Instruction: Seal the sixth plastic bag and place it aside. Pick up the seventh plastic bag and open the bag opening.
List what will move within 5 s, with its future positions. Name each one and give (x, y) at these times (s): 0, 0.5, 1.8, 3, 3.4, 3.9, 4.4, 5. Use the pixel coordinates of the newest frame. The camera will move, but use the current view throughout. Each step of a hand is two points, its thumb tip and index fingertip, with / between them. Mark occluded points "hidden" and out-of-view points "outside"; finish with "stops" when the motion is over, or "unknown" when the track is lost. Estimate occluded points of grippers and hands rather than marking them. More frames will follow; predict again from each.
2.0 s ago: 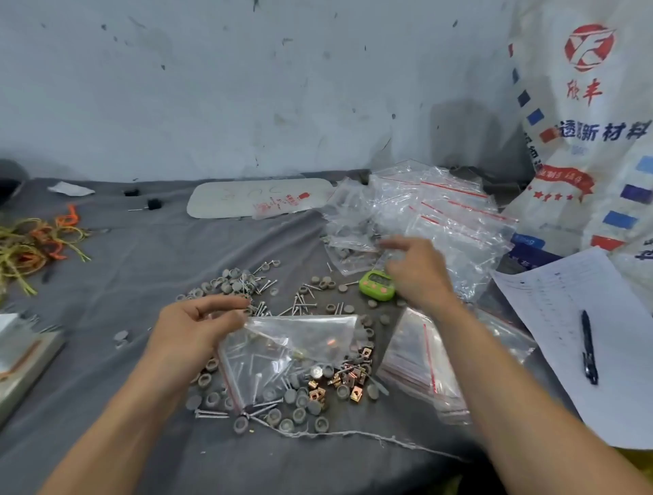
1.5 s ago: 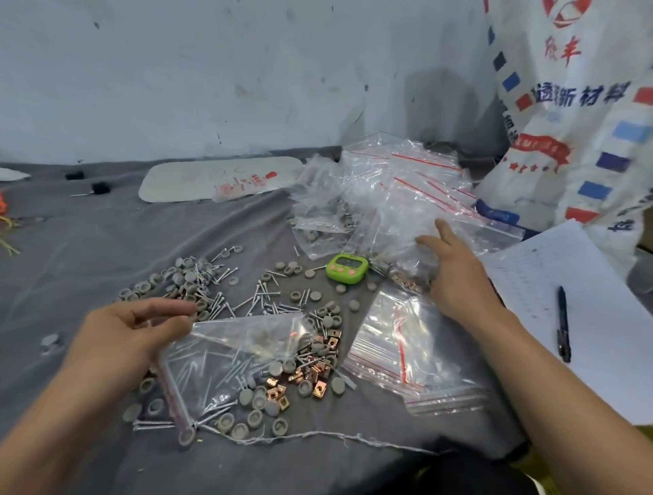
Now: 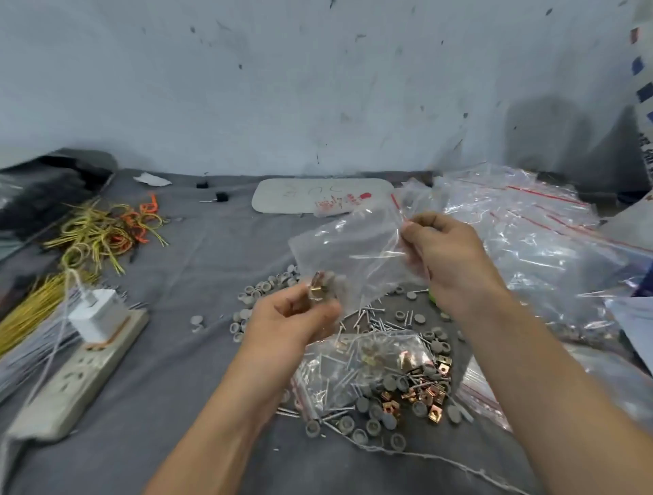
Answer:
filled clear zip bag with red stripe: (352, 255) (362, 278) (495, 281) (531, 277) stops
clear zip bag with red stripe: (352, 369) (352, 369) (346, 356) (301, 371) (311, 369) (310, 380) (325, 325) (317, 311)
left hand: (340, 309)/(345, 290) (339, 339)/(355, 298) (313, 372)/(294, 305) (329, 352)/(303, 325) (329, 336)/(333, 309) (326, 347)/(330, 312) (327, 357)/(321, 312) (308, 338)/(319, 309)
right hand: (399, 229)/(404, 225) (410, 248)/(415, 244) (487, 312)/(478, 276) (293, 317)/(291, 345) (323, 305)/(326, 338) (330, 333)/(337, 362) (357, 324)/(363, 350) (335, 343)/(344, 354)

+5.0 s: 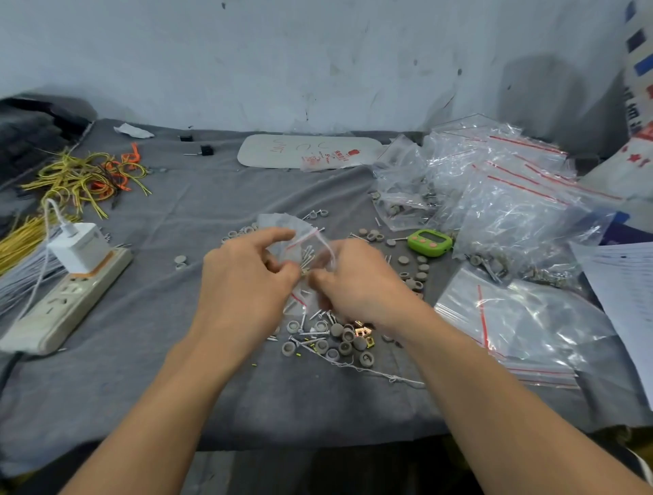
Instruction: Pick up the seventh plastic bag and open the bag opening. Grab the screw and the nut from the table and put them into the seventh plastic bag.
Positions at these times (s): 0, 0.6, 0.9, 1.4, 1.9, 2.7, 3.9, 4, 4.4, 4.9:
clear zip bag with red stripe: (298, 250) (257, 233) (234, 223) (177, 262) (191, 276) (249, 279) (245, 267) (254, 273) (255, 262) (205, 250)
left hand: (284, 262)/(296, 237) (310, 272)/(329, 235) (287, 275)/(299, 211) (269, 294)/(308, 207) (203, 305)/(205, 229) (264, 294)/(261, 245) (257, 282)/(253, 239) (265, 292)/(266, 244) (285, 298)/(282, 260) (241, 251)/(217, 202)
right hand: (312, 272)/(320, 282) (295, 269)/(275, 259) (258, 236)/(241, 230) (257, 244)/(230, 234) (294, 297)/(271, 301) (280, 275)/(268, 276) (310, 273)/(303, 270) (299, 263)/(294, 267) (246, 257)/(245, 257) (312, 292)/(317, 289)

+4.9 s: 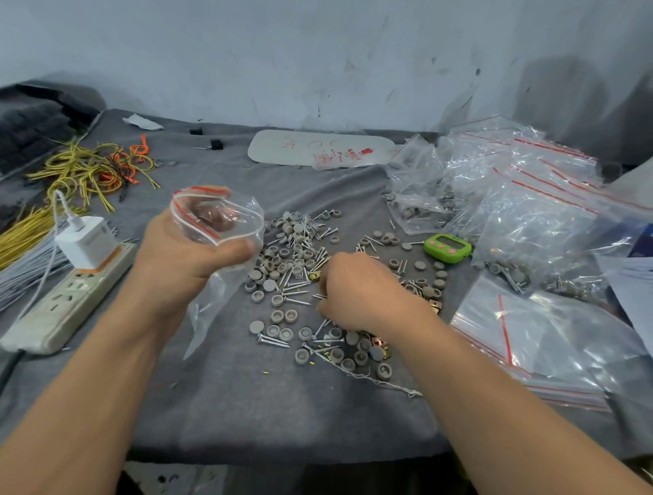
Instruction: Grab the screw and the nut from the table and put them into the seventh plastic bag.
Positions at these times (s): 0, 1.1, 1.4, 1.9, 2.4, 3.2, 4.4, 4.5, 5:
clear zip bag with red stripe: (219, 250) (274, 279) (278, 279) (273, 258) (268, 257) (278, 262) (285, 259) (286, 258) (288, 265)
left hand: (258, 254)/(233, 200) (291, 287)/(288, 220) (297, 295)/(291, 214) (289, 275)/(266, 194) (276, 271)/(258, 192) (285, 277)/(270, 199) (291, 275)/(260, 201) (293, 274)/(260, 201) (301, 281)/(274, 203)
right hand: (327, 297)/(332, 294) (323, 302)/(316, 298) (311, 266)/(313, 266) (296, 238)/(286, 241) (307, 314)/(306, 320) (328, 305)/(323, 304) (335, 301)/(328, 298) (333, 301)/(323, 300) (298, 258)/(288, 257)

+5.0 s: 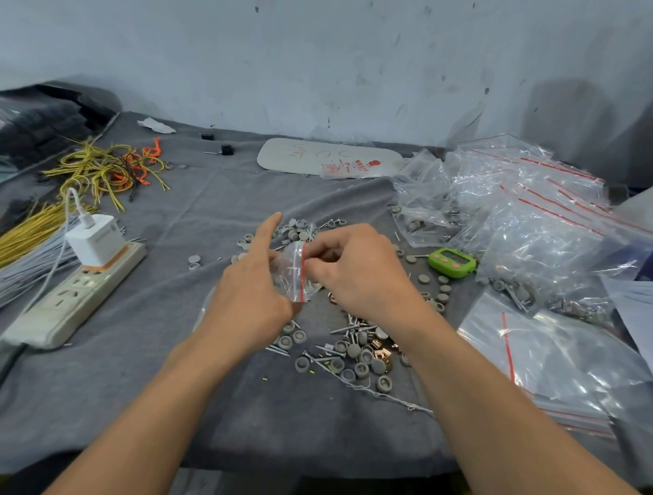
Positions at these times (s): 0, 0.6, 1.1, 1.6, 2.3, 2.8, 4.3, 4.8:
clear zip bag with red stripe: (293, 272) (280, 249) (274, 245) (276, 246) (275, 247) (277, 258) (275, 257) (279, 246)
left hand: (304, 289)/(282, 209) (293, 276)/(265, 199) (286, 276)/(258, 195) (285, 279)/(256, 197) (292, 280)/(255, 197) (307, 293)/(272, 203) (294, 285)/(274, 204) (286, 275)/(259, 196)
right hand: (303, 265)/(294, 264) (331, 275)/(324, 271) (333, 290)/(326, 284) (342, 293)/(334, 285) (346, 289)/(334, 289) (276, 267)/(256, 255) (272, 264)/(265, 255) (290, 323)/(281, 320)

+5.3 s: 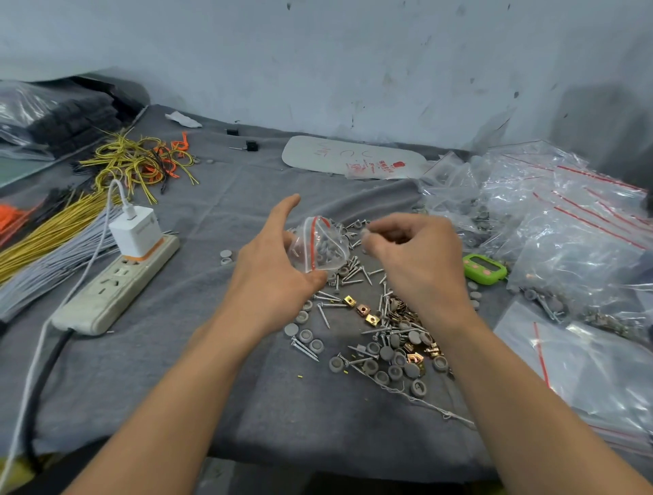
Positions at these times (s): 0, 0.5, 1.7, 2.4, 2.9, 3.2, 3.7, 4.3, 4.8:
clear zip bag with red stripe: (318, 245) (322, 261) (270, 270) (297, 276) (296, 264) (310, 276) (302, 258) (297, 254) (301, 259)
round grey cap nut: (316, 346) (316, 346) (316, 346) (316, 346) (316, 346) (316, 346) (316, 346) (306, 332) hidden
left hand: (325, 273)/(300, 193) (337, 292)/(324, 208) (264, 284)/(279, 238) (304, 313)/(312, 241) (301, 297)/(301, 232) (312, 306)/(316, 237) (302, 295)/(305, 225) (293, 291)/(296, 219) (300, 295)/(304, 222)
right hand: (360, 236)/(359, 232) (310, 268)/(311, 268) (301, 303)/(300, 309) (319, 259)/(311, 259) (318, 340)/(316, 333) (339, 274)/(338, 269) (351, 253)/(351, 265) (299, 336)/(304, 338) (335, 248)/(341, 247)

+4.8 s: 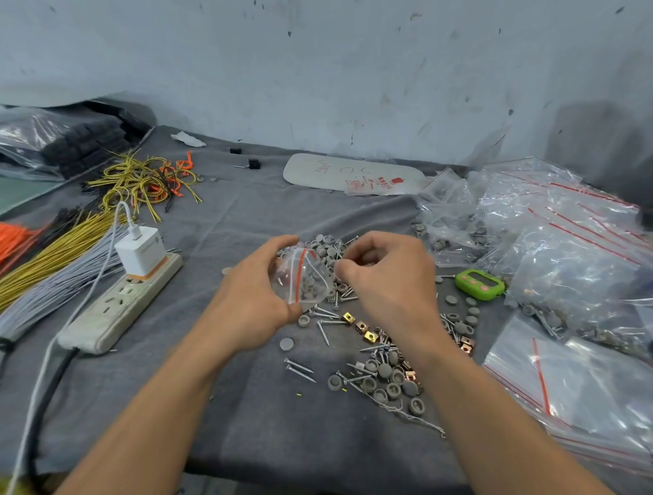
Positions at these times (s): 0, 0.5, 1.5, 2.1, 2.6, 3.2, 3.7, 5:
clear zip bag with red stripe: (300, 277) (277, 246) (307, 268) (298, 258) (304, 261) (334, 292) (266, 332) (265, 334)
square brass nut: (370, 337) (370, 337) (370, 337) (378, 339) (384, 340) (391, 304) (397, 310) hidden
round grey cap nut: (287, 344) (287, 344) (344, 255) hidden hidden hidden hidden hidden
left hand: (300, 313)/(303, 241) (288, 278)/(277, 216) (311, 297)/(308, 233) (305, 283)/(298, 220) (305, 288)/(304, 224) (352, 322)/(352, 241) (396, 331)/(400, 298) (404, 328)/(400, 309)
right hand: (333, 266)/(339, 266) (329, 300)/(318, 300) (344, 254)/(335, 251) (376, 322)/(357, 325) (399, 332)/(372, 337) (391, 307)/(386, 305) (393, 309)/(390, 314) (375, 320)/(385, 333)

